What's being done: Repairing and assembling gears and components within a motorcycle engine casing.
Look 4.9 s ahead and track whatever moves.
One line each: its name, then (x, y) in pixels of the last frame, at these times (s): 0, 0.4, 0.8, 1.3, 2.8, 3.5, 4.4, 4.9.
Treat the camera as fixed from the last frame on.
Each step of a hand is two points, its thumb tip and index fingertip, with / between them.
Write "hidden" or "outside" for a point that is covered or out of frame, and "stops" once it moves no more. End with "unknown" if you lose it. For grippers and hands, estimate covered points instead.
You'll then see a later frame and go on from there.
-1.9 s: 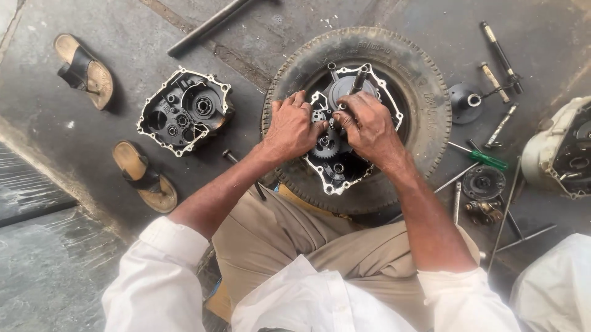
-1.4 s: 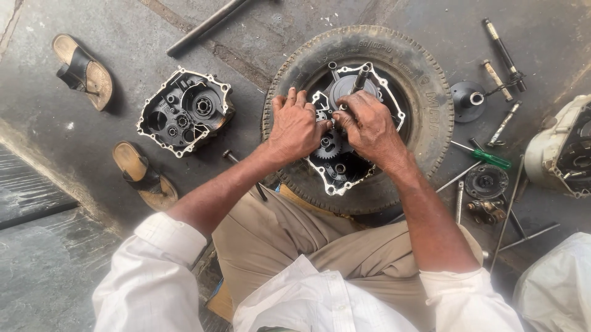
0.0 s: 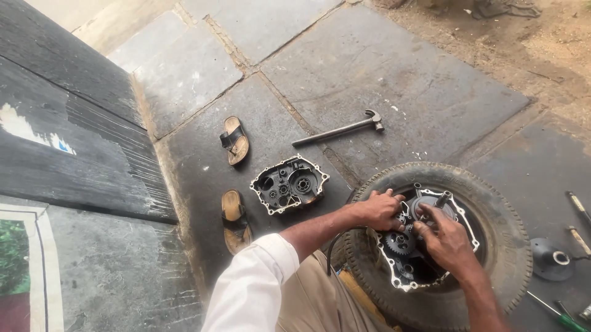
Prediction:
left hand: (404, 234)/(397, 217) (402, 230)/(392, 213) (407, 230)/(390, 215) (404, 228)/(397, 211) (399, 232)/(390, 216) (395, 229)/(380, 212) (395, 232)/(383, 209) (395, 230)/(382, 216)
right hand: (420, 225)/(418, 207) (419, 225)/(416, 209) (414, 219)/(425, 212) (422, 222)/(421, 205) (417, 223)/(415, 210) (413, 223)/(420, 208) (407, 220)/(418, 215) (405, 223)/(419, 212)

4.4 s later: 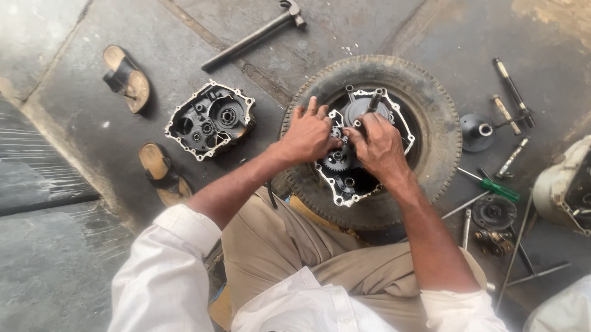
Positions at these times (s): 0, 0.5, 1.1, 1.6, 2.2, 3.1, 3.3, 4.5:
left hand: (341, 147)/(324, 125) (341, 143)/(325, 133) (340, 145)/(329, 131) (344, 141)/(319, 119) (340, 139)/(327, 133) (343, 139)/(329, 122) (343, 141)/(328, 129) (348, 137)/(322, 128)
right hand: (347, 131)/(357, 122) (345, 137)/(357, 119) (344, 136)/(353, 114) (344, 136)/(353, 113) (355, 132)/(353, 118) (346, 133)/(354, 115) (349, 127)/(352, 116) (351, 128)/(347, 110)

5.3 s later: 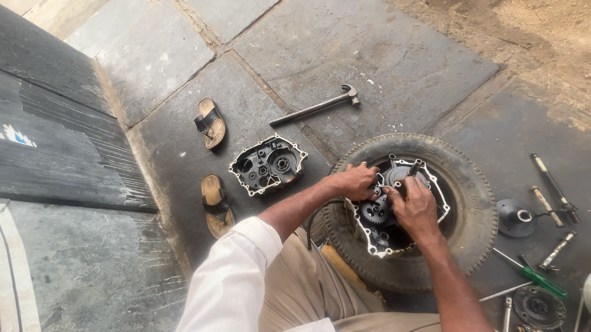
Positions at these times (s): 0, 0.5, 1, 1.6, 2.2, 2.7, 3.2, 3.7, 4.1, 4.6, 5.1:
left hand: (376, 199)/(370, 184) (382, 200)/(367, 191) (376, 201)/(370, 191) (368, 182)/(354, 171) (329, 127)/(307, 95) (381, 198)/(363, 181) (375, 201)/(357, 188) (379, 196)/(361, 182) (377, 197)/(364, 181) (382, 199)/(365, 186) (381, 197)/(368, 183)

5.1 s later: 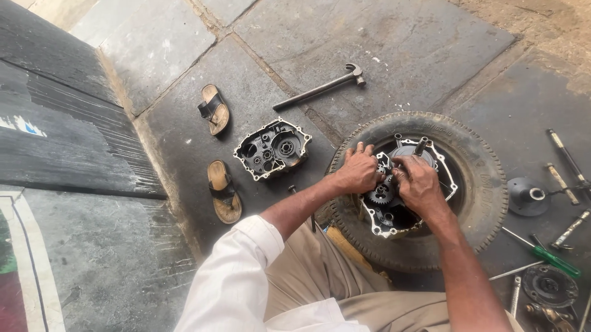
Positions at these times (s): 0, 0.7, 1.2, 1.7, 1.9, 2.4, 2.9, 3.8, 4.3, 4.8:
small metal gear: (383, 170) (381, 171) (380, 171) hidden hidden hidden hidden (373, 173) (369, 170) (379, 176)
engine casing half with gears and crankshaft: (405, 186) (405, 187) (396, 186) (388, 183) (389, 183) (388, 185) (388, 184) (390, 181) (384, 183) (383, 186)
left hand: (383, 179)/(370, 165) (384, 179)/(364, 168) (381, 183)/(367, 174) (326, 171)/(328, 162) (319, 174)/(325, 167) (329, 175)/(337, 171) (324, 185)/(321, 174) (365, 178)/(362, 172) (367, 175)/(366, 172) (377, 178)/(367, 163)
right hand: (393, 170)/(394, 158) (390, 171)/(399, 159) (388, 171)/(392, 158) (373, 174)/(382, 166) (375, 175)/(385, 169) (375, 175)/(388, 168) (373, 174)/(389, 171) (380, 176)/(391, 168) (376, 171)/(384, 166) (379, 171)/(397, 165)

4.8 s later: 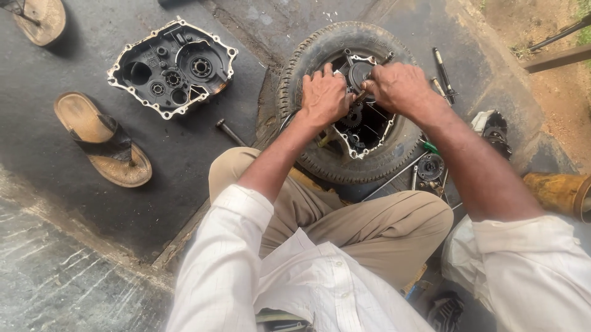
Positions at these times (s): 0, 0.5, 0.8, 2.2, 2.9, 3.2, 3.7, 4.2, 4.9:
engine casing half with gears and crankshaft: (363, 106) (368, 104) (364, 103) (375, 103) stops
left hand: (353, 98)/(335, 80) (355, 98)/(339, 88) (347, 92)/(335, 85) (345, 102)/(340, 86) (357, 92)/(328, 85) (353, 90)/(342, 69) (349, 98)/(338, 78) (352, 88)/(327, 75) (353, 94)/(336, 75)
right hand: (360, 89)/(374, 82) (363, 81)/(381, 84) (367, 86)/(379, 84) (388, 85)/(388, 70) (381, 85)/(385, 77) (380, 87)/(386, 76) (381, 87)/(378, 75) (381, 88)/(383, 68) (365, 90)/(375, 83)

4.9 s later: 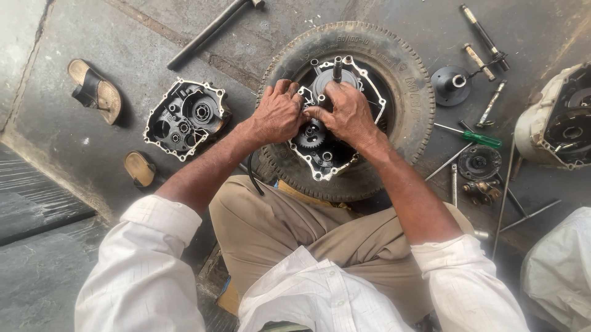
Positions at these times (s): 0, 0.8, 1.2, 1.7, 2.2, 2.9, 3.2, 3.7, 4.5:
left hand: (310, 117)/(295, 100) (310, 114)/(294, 92) (309, 118)/(299, 101) (304, 119)/(301, 104) (305, 117)/(308, 100) (305, 115)/(300, 103) (306, 113)/(291, 94) (299, 119)/(304, 104) (305, 110)/(287, 111)
right hand: (307, 115)/(323, 102) (314, 109)/(317, 99) (312, 106)/(311, 92) (310, 107)/(311, 95) (315, 105)/(316, 96) (305, 105)/(322, 95) (308, 104)/(323, 94) (311, 104)/(317, 84) (314, 99)/(319, 91)

